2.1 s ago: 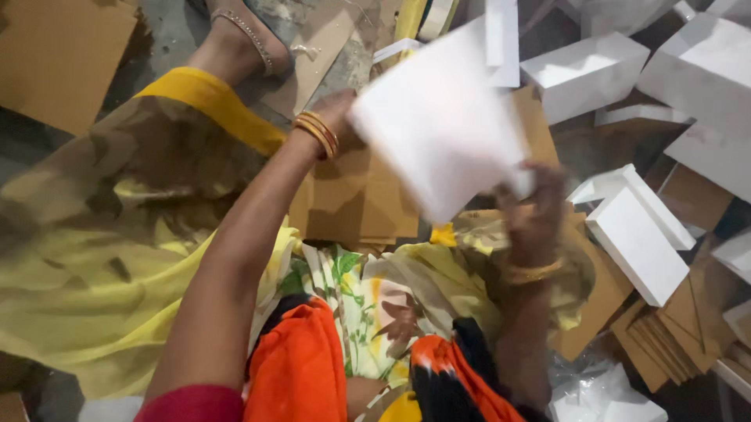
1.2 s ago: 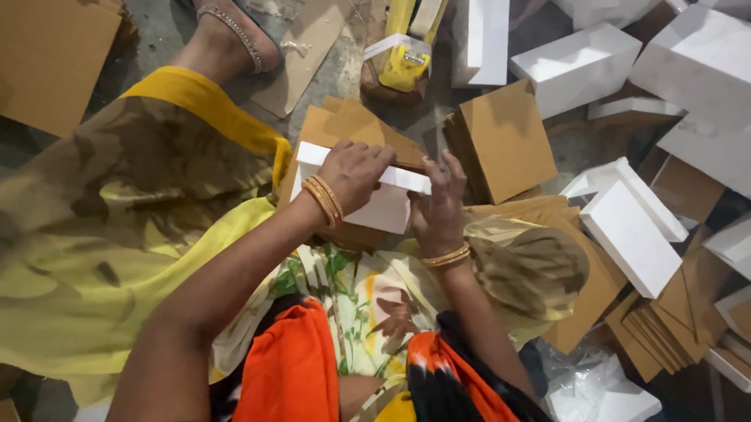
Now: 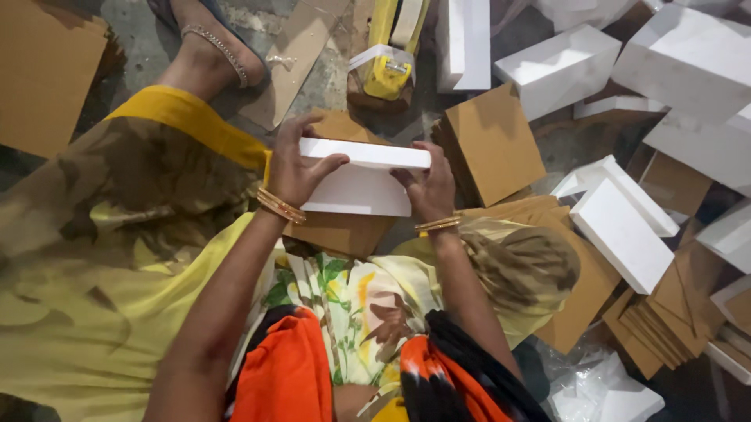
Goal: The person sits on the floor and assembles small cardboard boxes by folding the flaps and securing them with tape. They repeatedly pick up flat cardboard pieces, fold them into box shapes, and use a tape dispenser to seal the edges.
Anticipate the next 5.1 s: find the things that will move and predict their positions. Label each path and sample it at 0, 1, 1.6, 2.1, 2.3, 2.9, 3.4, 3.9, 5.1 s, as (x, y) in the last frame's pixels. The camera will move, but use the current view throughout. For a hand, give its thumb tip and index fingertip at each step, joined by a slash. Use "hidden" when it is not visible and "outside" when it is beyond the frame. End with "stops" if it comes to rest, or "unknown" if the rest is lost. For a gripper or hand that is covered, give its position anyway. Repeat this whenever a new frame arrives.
white L-shaped foam piece: (361, 173) (365, 161) (364, 162) (362, 161) (365, 152) (362, 126) (359, 132) (363, 135) (356, 121)
small brown cardboard sheet: (495, 143) (503, 131) (499, 140) (493, 138) (508, 128) (313, 181) (330, 152) (334, 176) (334, 148)
left hand: (346, 157)/(320, 116) (368, 158)/(356, 129) (367, 160)/(356, 132) (366, 158)/(355, 129) (367, 148)/(353, 128) (364, 131)/(355, 123) (346, 144)/(350, 122) (351, 146)/(352, 125) (342, 124)/(344, 105)
right hand: (391, 170)/(416, 144) (469, 165)/(489, 137) (498, 161)/(540, 137) (517, 143)/(548, 128) (545, 165)/(550, 146) (359, 153)/(362, 136) (379, 159)/(381, 142) (341, 203)/(349, 168) (402, 139)/(401, 138)

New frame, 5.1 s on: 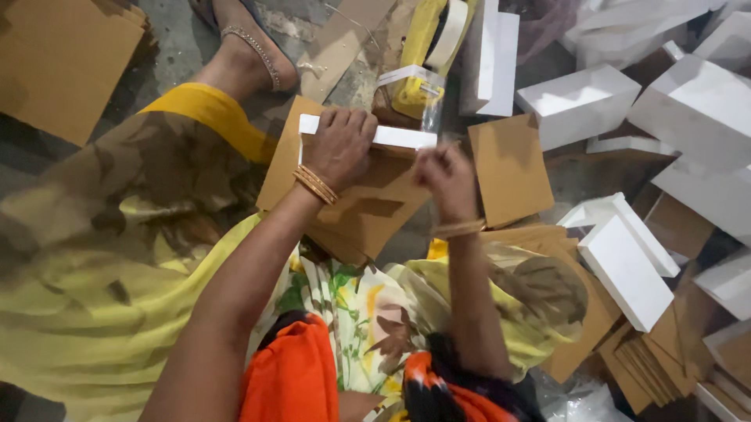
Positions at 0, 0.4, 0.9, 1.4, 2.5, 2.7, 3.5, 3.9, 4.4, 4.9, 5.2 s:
white L-shaped foam piece: (380, 136) (381, 135) (381, 134) (383, 137) (398, 161) (397, 158) (407, 159) (397, 146) (440, 158) (425, 147) (421, 150)
small brown cardboard sheet: (375, 173) (377, 173) (379, 175) (378, 177) (385, 201) (384, 198) (392, 191) (393, 188) (403, 194) (409, 189) (413, 191)
left hand: (366, 138)/(370, 120) (367, 141)/(370, 123) (364, 143)/(369, 128) (365, 142)/(371, 127) (378, 163)/(392, 145) (378, 161)/(389, 145) (343, 146)/(360, 126) (367, 142)/(383, 128) (394, 153)/(401, 129) (392, 162)/(399, 136) (381, 160)/(400, 124)
right hand: (424, 158)/(423, 157) (410, 164)/(408, 158) (424, 157)/(436, 148) (425, 111)/(439, 76) (426, 182)/(434, 162) (428, 182)/(430, 166) (469, 115)/(463, 107) (416, 145)/(414, 143) (397, 171)/(395, 164) (430, 163)/(433, 155) (425, 114)/(441, 81)

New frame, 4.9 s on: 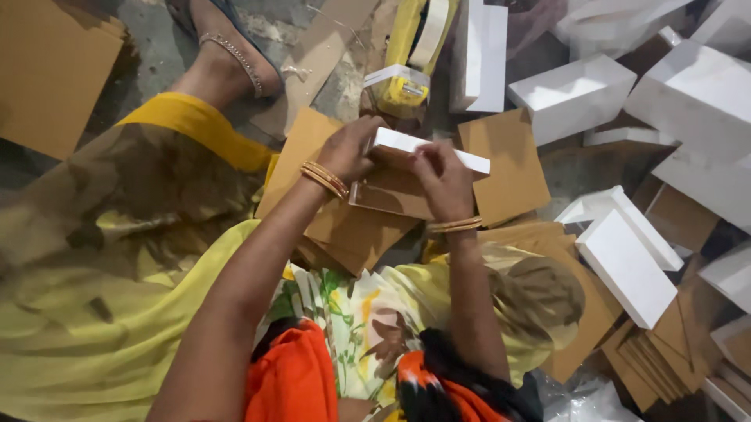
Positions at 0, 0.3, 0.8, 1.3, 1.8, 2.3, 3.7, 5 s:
white L-shaped foam piece: (411, 145) (408, 148) (401, 176) (394, 171) (408, 169) (408, 167) (464, 144) (362, 146)
small brown cardboard sheet: (397, 188) (402, 189) (396, 208) (390, 205) (400, 203) (401, 204) (464, 192) (353, 189)
left hand: (379, 161)/(384, 135) (369, 159)/(385, 123) (360, 180)/(375, 158) (362, 179)/(372, 154) (361, 178)/(365, 152) (386, 180)/(388, 151) (405, 207)/(377, 124) (354, 156)/(356, 130)
right hand: (417, 160)/(419, 153) (410, 112)/(424, 78) (394, 146)/(432, 90) (393, 132)/(417, 95) (382, 149)/(381, 140) (385, 142)/(381, 128) (478, 194)/(488, 180) (393, 160)/(400, 128)

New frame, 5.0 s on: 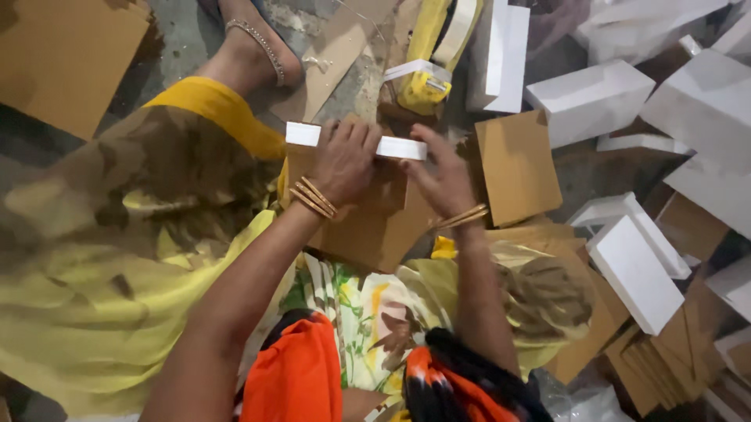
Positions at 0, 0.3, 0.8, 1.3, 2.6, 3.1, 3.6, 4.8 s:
white L-shaped foam piece: (381, 145) (376, 146) (392, 136) (395, 138) (402, 184) (405, 167) (425, 169) (455, 156)
small brown cardboard sheet: (370, 188) (371, 188) (377, 186) (380, 186) (377, 212) (385, 203) (405, 200) (438, 187)
left hand: (373, 155)/(376, 129) (370, 148)/(376, 128) (384, 139)/(389, 121) (385, 144)/(393, 119) (387, 185)/(402, 166) (380, 165)/(398, 141) (362, 160)/(381, 141) (396, 156)/(408, 128)
right hand: (412, 161)/(421, 130) (448, 71)/(443, 79) (402, 177)/(401, 174) (425, 165)/(432, 156) (420, 173)/(424, 141) (436, 196)/(432, 163) (473, 101)/(467, 88) (402, 180)/(410, 174)

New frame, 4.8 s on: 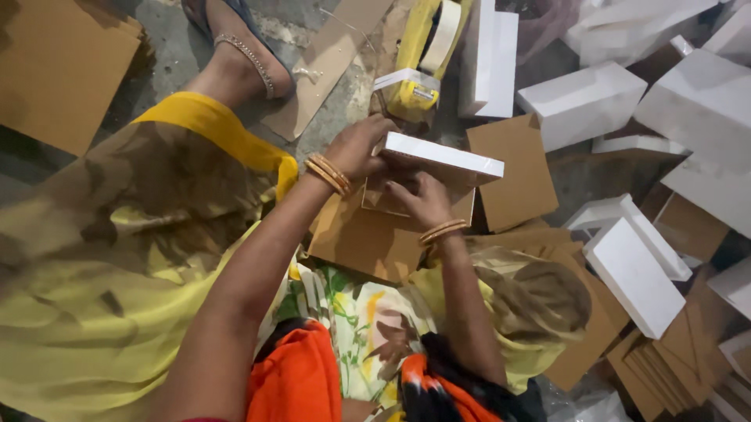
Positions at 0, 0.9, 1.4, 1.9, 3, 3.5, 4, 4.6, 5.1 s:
white L-shaped foam piece: (444, 156) (416, 180) (412, 189) (420, 189) (409, 169) (406, 154) (548, 88) hidden hidden
small brown cardboard sheet: (428, 188) (408, 214) (411, 220) (411, 221) (401, 210) (398, 197) (580, 128) hidden hidden
white L-shaped foam piece: (489, 61) (489, 61) (489, 61) (489, 61) (489, 61) (489, 61) (489, 61) (484, 45) (562, 57)
large brown cardboard sheet: (364, 232) (364, 232) (364, 232) (364, 232) (364, 232) (364, 232) (364, 232) (364, 232) (368, 191)
left hand: (385, 158)/(395, 129) (370, 180)/(392, 161) (370, 196)/(375, 173) (395, 204)/(403, 175) (379, 192)/(372, 142) (371, 188)/(363, 178) (350, 171)/(344, 158) (352, 183)/(341, 151) (336, 170)/(327, 138)
right hand: (392, 181)/(400, 175) (406, 153)/(440, 99) (394, 164)/(402, 127) (401, 155)/(394, 151) (431, 190)/(435, 161) (435, 214)/(457, 156) (514, 173)/(545, 138) (462, 84)/(497, 52) (547, 114)/(575, 95)

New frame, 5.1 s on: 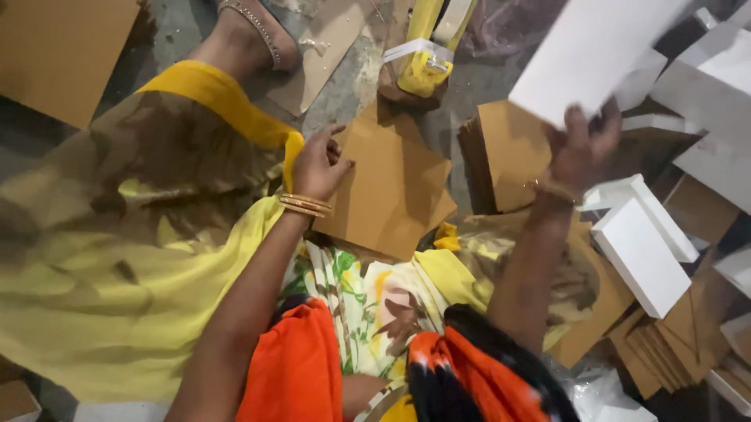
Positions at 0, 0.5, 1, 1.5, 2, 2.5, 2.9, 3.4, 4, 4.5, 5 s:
white L-shaped foam piece: (593, 53) (405, 182) (516, 151) (584, 163) (457, 137) (503, 139) (386, 175) (379, 186) (375, 183) (392, 190) (390, 185)
large brown cardboard sheet: (381, 188) (343, 222) (378, 184) (363, 201) (367, 196) (386, 201) (354, 226) (343, 257) (389, 173) (426, 174) (433, 146)
left hand: (349, 164)/(341, 132) (344, 126)/(346, 109) (334, 136)/(335, 115) (387, 239)/(393, 213) (363, 160)/(358, 130) (357, 146)/(347, 130) (331, 153)/(337, 147) (346, 177)/(353, 139) (336, 191)/(337, 143) (374, 181)/(377, 163) (370, 179)/(376, 159)
right hand: (573, 113)/(603, 94) (458, 246)/(461, 221) (489, 229)/(514, 210) (521, 230)/(552, 212) (462, 226)/(485, 206) (476, 228)/(501, 212) (414, 244)/(405, 208) (412, 251)/(398, 220) (394, 243)/(384, 194) (430, 208)/(428, 194) (502, 177)/(517, 156)

